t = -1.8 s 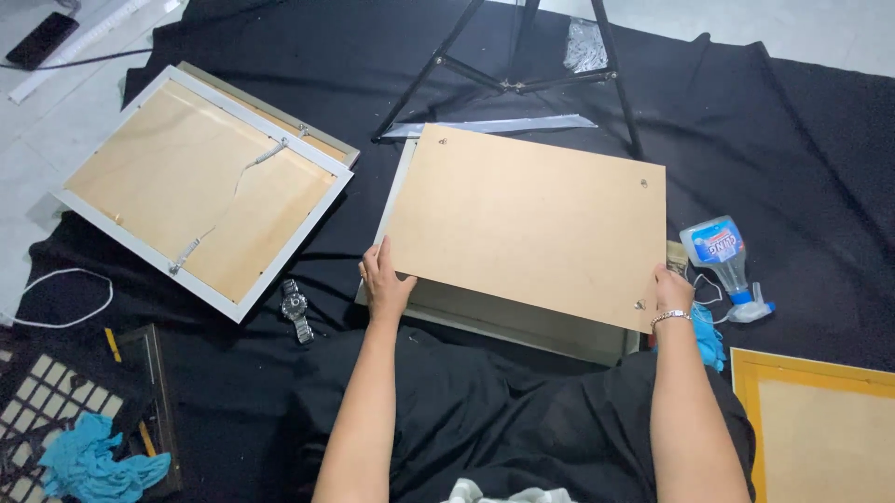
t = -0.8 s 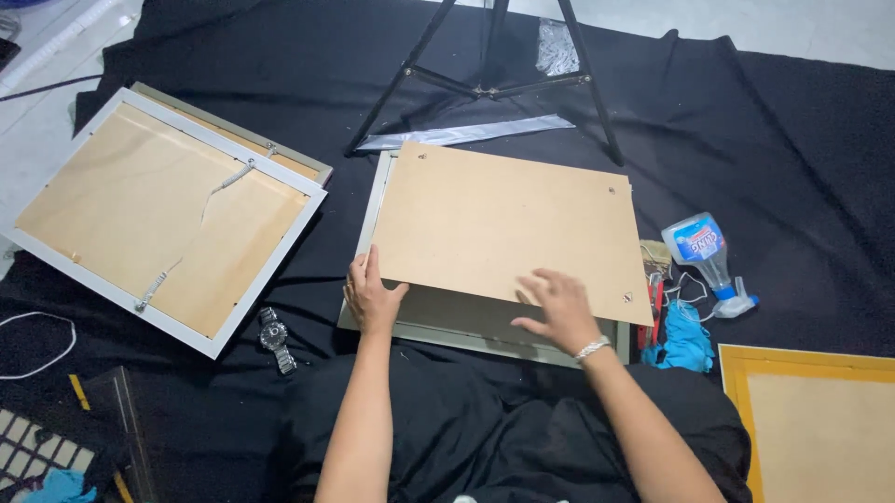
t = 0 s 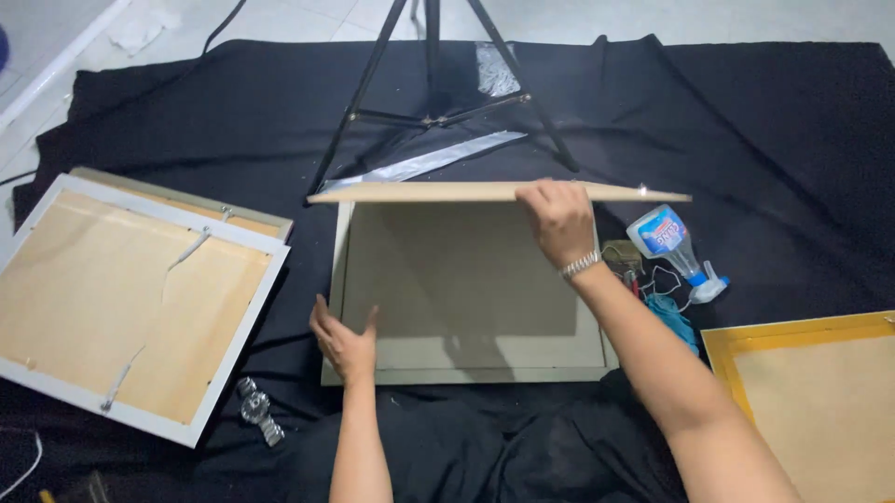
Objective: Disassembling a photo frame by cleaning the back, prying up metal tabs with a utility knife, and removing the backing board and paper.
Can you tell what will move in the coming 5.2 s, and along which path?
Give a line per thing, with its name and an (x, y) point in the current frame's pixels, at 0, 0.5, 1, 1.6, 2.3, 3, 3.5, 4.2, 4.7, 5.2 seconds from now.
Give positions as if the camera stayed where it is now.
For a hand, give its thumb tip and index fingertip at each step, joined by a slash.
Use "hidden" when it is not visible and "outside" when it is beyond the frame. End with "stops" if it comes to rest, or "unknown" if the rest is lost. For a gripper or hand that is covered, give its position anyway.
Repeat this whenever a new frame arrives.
brown backing board: (496, 191) (487, 109) (481, 92) (496, 101) stops
off-white paper sheet with mat border: (473, 286) (473, 286) (473, 286) (473, 286) (473, 286) (481, 287) (479, 285) (477, 283) (487, 280) (500, 258)
left hand: (380, 312)/(321, 298) (375, 309)/(333, 295) (372, 311)/(333, 299) (351, 323)/(332, 315) (345, 351)/(322, 339) (361, 359)/(326, 341) (361, 359)/(327, 347) (358, 351)/(322, 346) (365, 353)/(335, 330) (365, 345)/(345, 323)
right hand: (524, 194)/(516, 195) (538, 62)/(527, 49) (527, 80)/(521, 13) (604, 331)/(606, 310) (603, 329)/(621, 320) (603, 353)/(627, 321) (601, 344)/(627, 318) (586, 318)/(598, 308) (601, 314)/(602, 295) (622, 298)/(627, 279)

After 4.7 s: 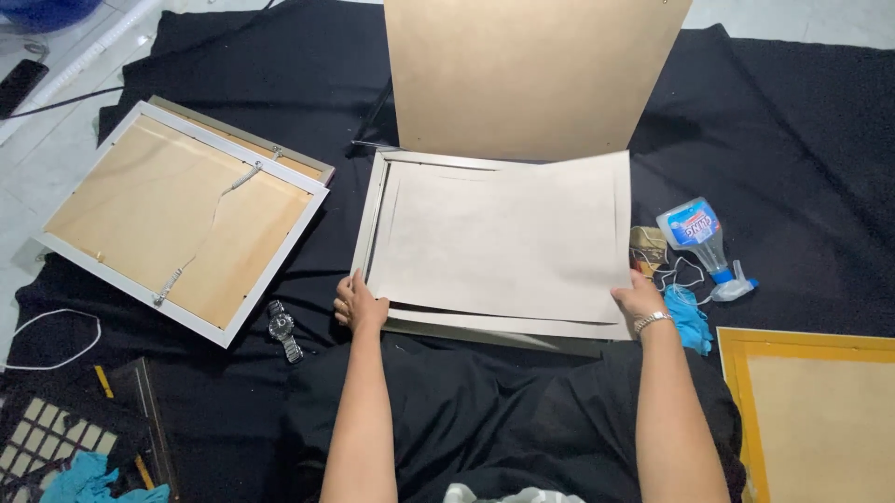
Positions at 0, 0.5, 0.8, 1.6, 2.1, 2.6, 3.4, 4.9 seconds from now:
off-white paper sheet with mat border: (501, 240) (515, 218) (521, 213) (560, 58) (566, 69) (555, 78) (527, 89) (527, 89)
left hand: (383, 298)/(358, 274) (383, 290)/(368, 270) (381, 282)/(366, 272) (379, 269)/(369, 263) (377, 270)/(366, 263) (384, 272)/(367, 259) (387, 282)/(370, 263) (474, 364)/(464, 330)
right hand: (608, 293)/(612, 276) (629, 277)/(637, 259) (630, 273)/(642, 259) (659, 139)/(669, 122) (659, 137)/(672, 116) (643, 157)/(689, 127) (557, 326)/(560, 316) (554, 354)/(558, 331)

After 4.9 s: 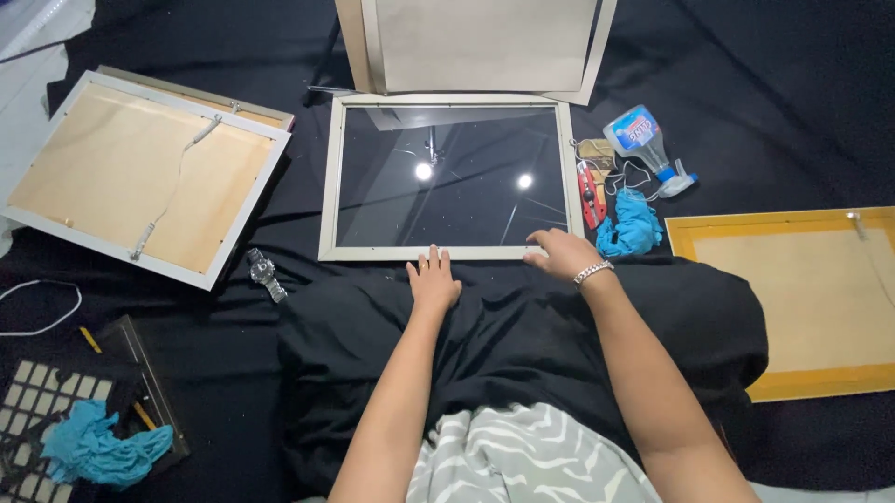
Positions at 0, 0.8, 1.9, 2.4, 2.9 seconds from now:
left hand: (456, 281)/(444, 254) (455, 257)/(448, 251) (456, 244)/(454, 244) (455, 246)/(454, 248) (492, 274)/(500, 259)
right hand: (528, 255)/(530, 239) (535, 189)/(535, 185) (582, 112)/(574, 110) (605, 230)/(605, 230) (580, 236)/(596, 219)

